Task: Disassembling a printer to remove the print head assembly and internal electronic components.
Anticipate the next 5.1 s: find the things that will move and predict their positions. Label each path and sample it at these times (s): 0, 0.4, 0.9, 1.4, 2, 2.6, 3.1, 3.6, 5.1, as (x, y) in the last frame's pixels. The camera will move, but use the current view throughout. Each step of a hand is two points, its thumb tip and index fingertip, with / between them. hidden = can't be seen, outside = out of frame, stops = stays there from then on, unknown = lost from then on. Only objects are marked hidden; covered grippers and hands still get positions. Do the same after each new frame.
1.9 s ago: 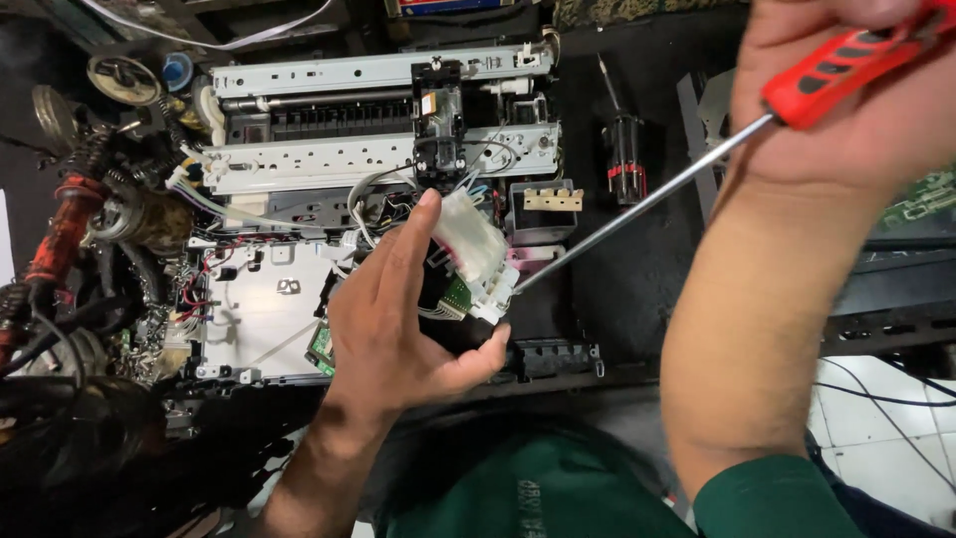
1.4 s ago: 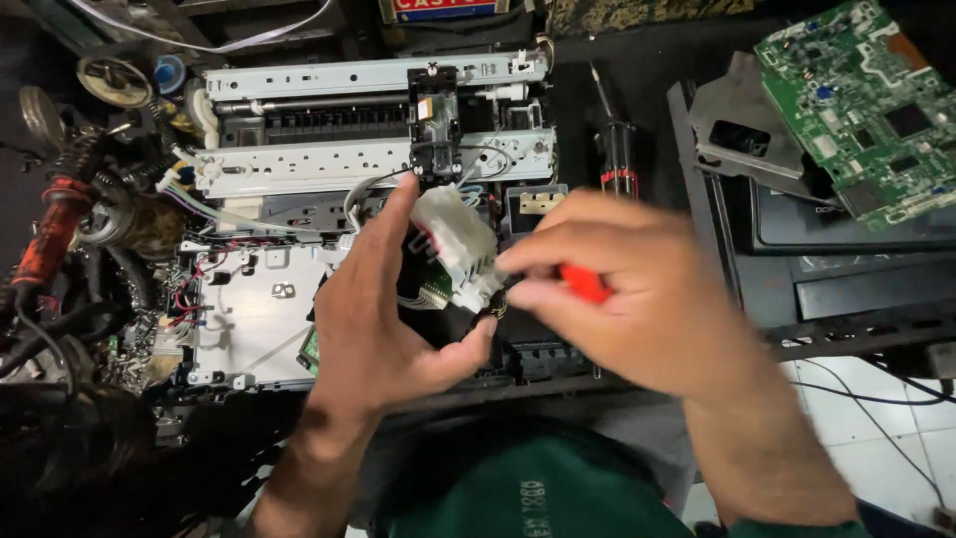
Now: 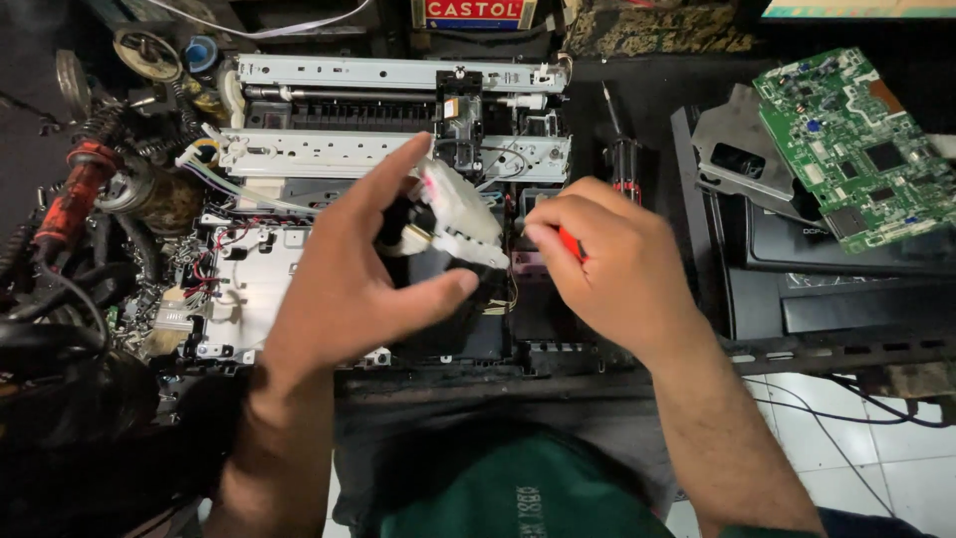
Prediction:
long red-handled screwdriver: (571, 245) (511, 246) (584, 255) (695, 268) (659, 363) (642, 293) (794, 146) (709, 155) (683, 155)
black ink cartridge holder assembly with translucent cover: (444, 247) (419, 254) (429, 253) (442, 227) (411, 211) (419, 245) (438, 266) (459, 284) (472, 280)
narrow green sensor board with white wires: hidden hidden hidden hidden hidden hidden (419, 267) (454, 290) (464, 286)
small green module board in black bracket: hidden hidden hidden hidden (333, 314) (291, 316) stops
left hand: (471, 283)/(430, 135) (418, 233)/(390, 129) (426, 232)/(391, 138) (462, 190)/(396, 118) (431, 137)/(402, 85) (444, 252)/(390, 153) (467, 316)/(420, 207) (501, 332)/(445, 244) (508, 329)/(455, 248)
right hand: (538, 220)/(532, 228) (490, 247)/(498, 249) (493, 271)/(492, 267) (643, 230)/(628, 221) (429, 346)/(404, 324) (604, 298)/(580, 218) (912, 55)/(891, 70) (850, 55)/(801, 46) (820, 73)/(765, 84)

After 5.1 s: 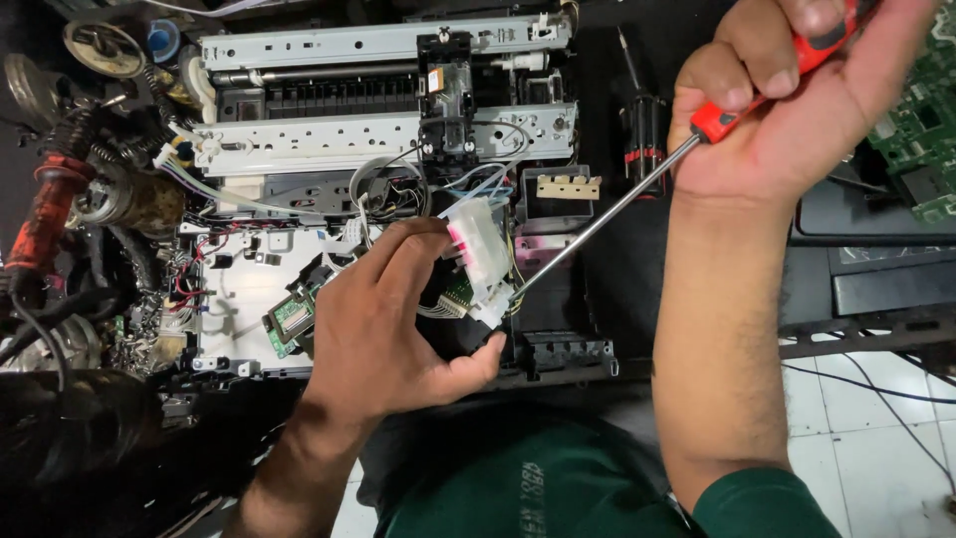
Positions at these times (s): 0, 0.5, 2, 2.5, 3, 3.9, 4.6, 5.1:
long red-handled screwdriver: (717, 121) (714, 114) (723, 102) (714, 93) (725, 96) (710, 142) (655, 177) (690, 172)
black ink cartridge holder assembly with translucent cover: (466, 284) (467, 290) (457, 295) (453, 292) (449, 294) (407, 280) (400, 271) (390, 275)
narrow green sensor board with white wires: (457, 291) (458, 296) (447, 302) (443, 299) (439, 302) hidden hidden hidden
left hand: (509, 338)/(445, 249) (510, 340)/(447, 256) (498, 354)/(437, 261) (495, 348)/(432, 255) (490, 348)/(428, 255) (421, 297)/(387, 201) (411, 279)/(381, 189) (399, 277)/(376, 193)
right hand: outside/(832, 19) outside/(845, 26) outside outside outside outside/(842, 42) (933, 44)/(804, 43) outside/(864, 40)

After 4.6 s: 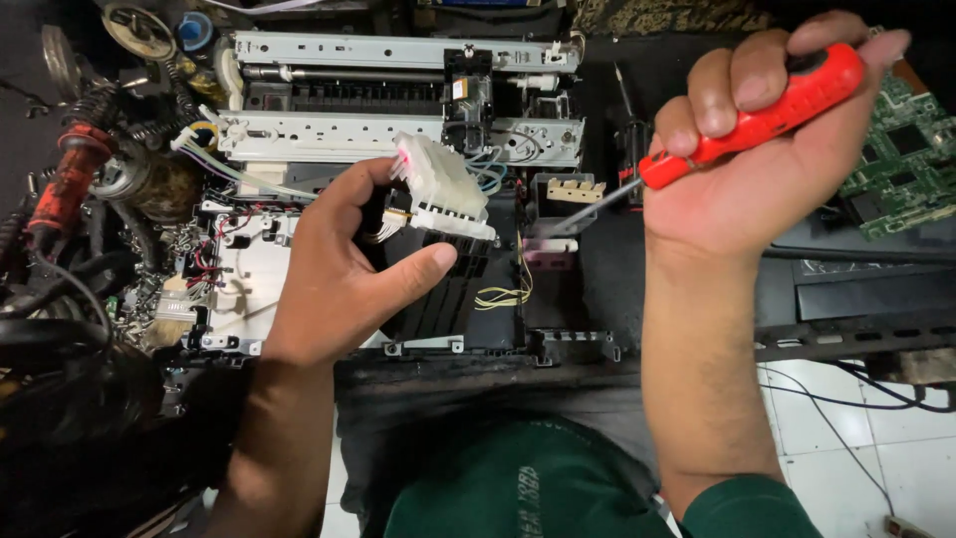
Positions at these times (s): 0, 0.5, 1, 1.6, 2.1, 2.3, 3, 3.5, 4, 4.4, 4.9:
long red-handled screwdriver: (669, 166) (689, 172) (625, 167) (604, 255) (624, 234) (608, 236) (563, 246) (542, 242) (589, 223) (661, 256) (559, 272)
black ink cartridge holder assembly with translucent cover: (438, 242) (428, 245) (452, 238) (515, 216) (546, 224) (531, 215) (471, 261) (456, 243) (448, 258) (443, 250) (435, 270)
narrow green sensor board with white wires: hidden hidden hidden hidden (546, 152) (548, 133) (476, 205) (447, 233) (452, 254) (458, 256) (461, 267)
small green module board in black bracket: (315, 317) (315, 317) (315, 317) (315, 317) (315, 317) (340, 307) (280, 309) stops
left hand: (451, 248)/(423, 169) (440, 244)/(419, 171) (488, 260)/(445, 173) (578, 274)/(522, 201) (371, 322)/(264, 261) (384, 315)/(320, 268) (270, 329)/(266, 234) (486, 302)/(405, 195) (462, 314)/(381, 194) (446, 312)/(391, 195) (453, 331)/(391, 213)
right hand: (886, 62)/(791, 61) (905, 84)/(829, 69) (576, 208)/(565, 78) (529, 229)/(515, 176) (590, 164)/(581, 133) (582, 154)/(566, 163) (505, 238)/(507, 185) (480, 253)/(477, 170) (525, 245)/(516, 160) (566, 297)/(575, 148) (513, 324)/(451, 177)

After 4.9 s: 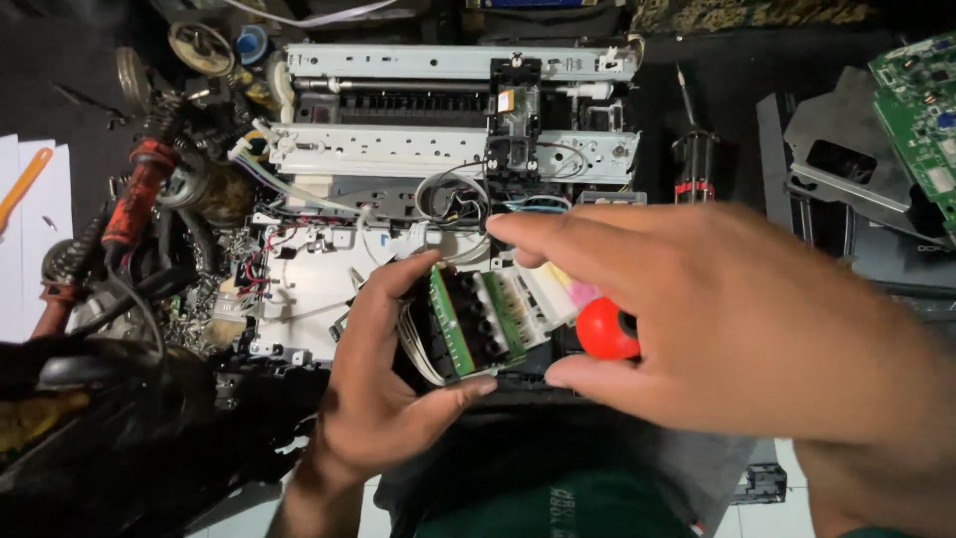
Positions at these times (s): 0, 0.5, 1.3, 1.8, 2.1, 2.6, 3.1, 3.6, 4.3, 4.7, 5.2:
long red-handled screwdriver: (606, 329) (523, 326) (550, 328) (553, 340) (566, 315) (569, 324) (582, 384) (567, 369) (605, 394) (604, 413) (605, 441)
black ink cartridge holder assembly with translucent cover: (475, 314) (456, 323) (468, 324) (467, 318) (465, 312) (465, 303) (460, 282) (457, 270) (474, 270) (488, 287) (481, 291)
narrow green sensor board with white wires: (502, 312) (508, 314) (518, 317) (526, 318) (531, 301) (531, 307) (543, 348) (528, 351) (557, 352) (570, 382) (571, 409)
left hand: (491, 379)/(433, 254) (482, 379)/(424, 256) (487, 375)/(435, 263) (489, 367)/(453, 243) (484, 362)/(445, 242) (486, 360)/(442, 237) (472, 344)/(407, 222) (473, 322)/(401, 204) (481, 327)/(429, 207) (491, 346)/(446, 221) (487, 353)/(452, 232)
right hand: (554, 378)/(495, 221) (529, 367)/(443, 234) (540, 363)/(476, 255) (543, 357)/(486, 236) (551, 334)/(496, 232) (545, 351)/(514, 237) (516, 370)/(564, 304) (494, 379)/(544, 330) (558, 378)/(583, 360) (590, 406)/(620, 414) (570, 443)/(618, 439)

